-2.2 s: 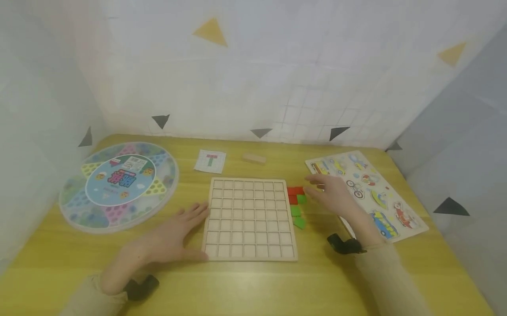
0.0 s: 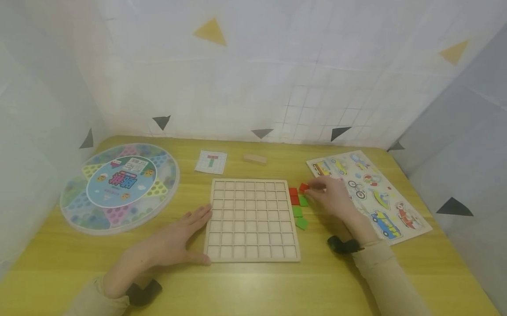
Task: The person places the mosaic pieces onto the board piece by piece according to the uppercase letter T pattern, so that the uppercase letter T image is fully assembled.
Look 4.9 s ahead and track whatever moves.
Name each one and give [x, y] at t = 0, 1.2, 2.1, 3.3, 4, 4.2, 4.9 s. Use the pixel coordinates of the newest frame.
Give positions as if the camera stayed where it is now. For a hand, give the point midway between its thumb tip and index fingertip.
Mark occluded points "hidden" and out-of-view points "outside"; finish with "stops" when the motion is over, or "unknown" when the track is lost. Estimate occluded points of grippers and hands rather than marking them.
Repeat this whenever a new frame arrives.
red square mosaic tile: [304, 188] [248, 183] [239, 187] [240, 194] stops
right hand: [311, 188] [256, 184] [246, 188] [246, 194] [246, 195] [251, 190] [305, 190]

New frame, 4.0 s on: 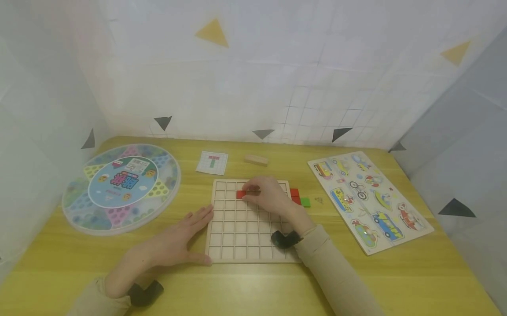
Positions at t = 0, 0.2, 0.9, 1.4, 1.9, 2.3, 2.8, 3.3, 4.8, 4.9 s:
red square mosaic tile: [297, 200] [297, 200] [297, 200] [297, 200] [296, 201] [297, 201] [296, 202] [296, 202] [290, 191] [285, 191]
right hand: [247, 195] [252, 191] [307, 190] [306, 198] [304, 201] [302, 201] [302, 202] [302, 202] [296, 193] [292, 191]

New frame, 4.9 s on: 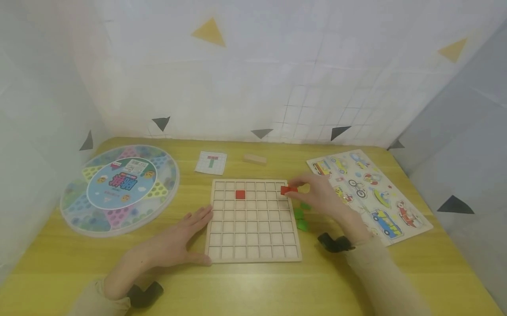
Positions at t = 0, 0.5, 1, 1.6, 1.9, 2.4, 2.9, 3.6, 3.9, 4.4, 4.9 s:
red square mosaic tile: [284, 190] [264, 188] [250, 188] [250, 191] [250, 194] stops
right hand: [291, 191] [270, 189] [256, 188] [255, 191] [255, 193] [255, 193] [256, 194] [283, 178] [302, 186] [300, 190] [299, 192]

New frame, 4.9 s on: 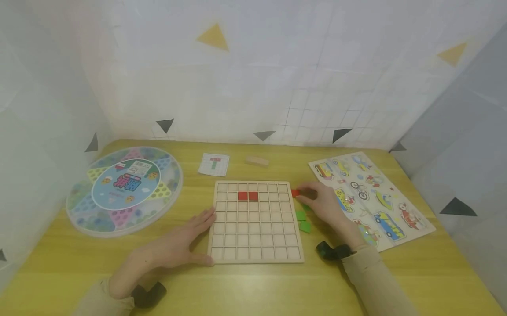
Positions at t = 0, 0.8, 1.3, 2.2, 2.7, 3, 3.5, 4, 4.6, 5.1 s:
red square mosaic tile: [295, 192] [296, 192] [299, 185] [270, 182] [264, 187] [264, 189] [264, 192] stops
right hand: [301, 193] [303, 194] [307, 186] [278, 182] [270, 187] [270, 189] [270, 192] stops

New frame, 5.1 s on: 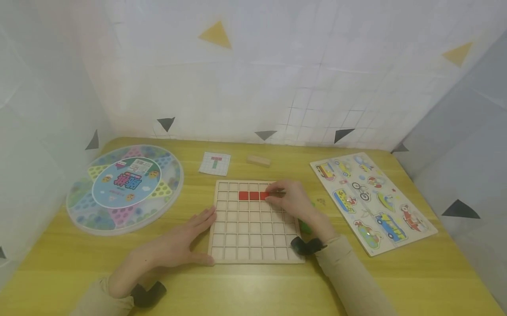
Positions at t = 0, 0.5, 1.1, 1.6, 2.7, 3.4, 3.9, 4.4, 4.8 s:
green square mosaic tile: [310, 205] [310, 205] [310, 205] [309, 205] [310, 205] [309, 205] [306, 201] [288, 193] [271, 189]
right hand: [271, 194] [302, 180] [324, 196] [316, 202] [317, 204] [316, 204] [314, 200] [295, 193] [277, 191]

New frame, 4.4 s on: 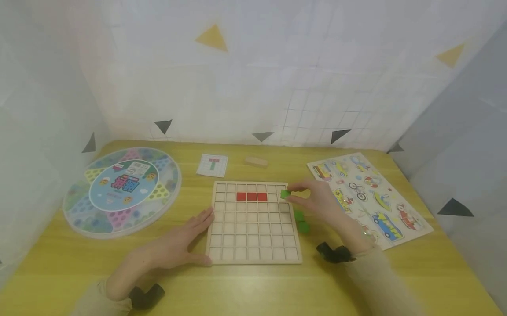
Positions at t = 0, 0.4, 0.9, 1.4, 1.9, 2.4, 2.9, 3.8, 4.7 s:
green square mosaic tile: [285, 194] [269, 190] [262, 191] [254, 199] [252, 202] [252, 205] stops
right hand: [292, 194] [274, 192] [268, 192] [259, 199] [257, 203] [258, 206] [258, 207] [259, 205] [312, 201]

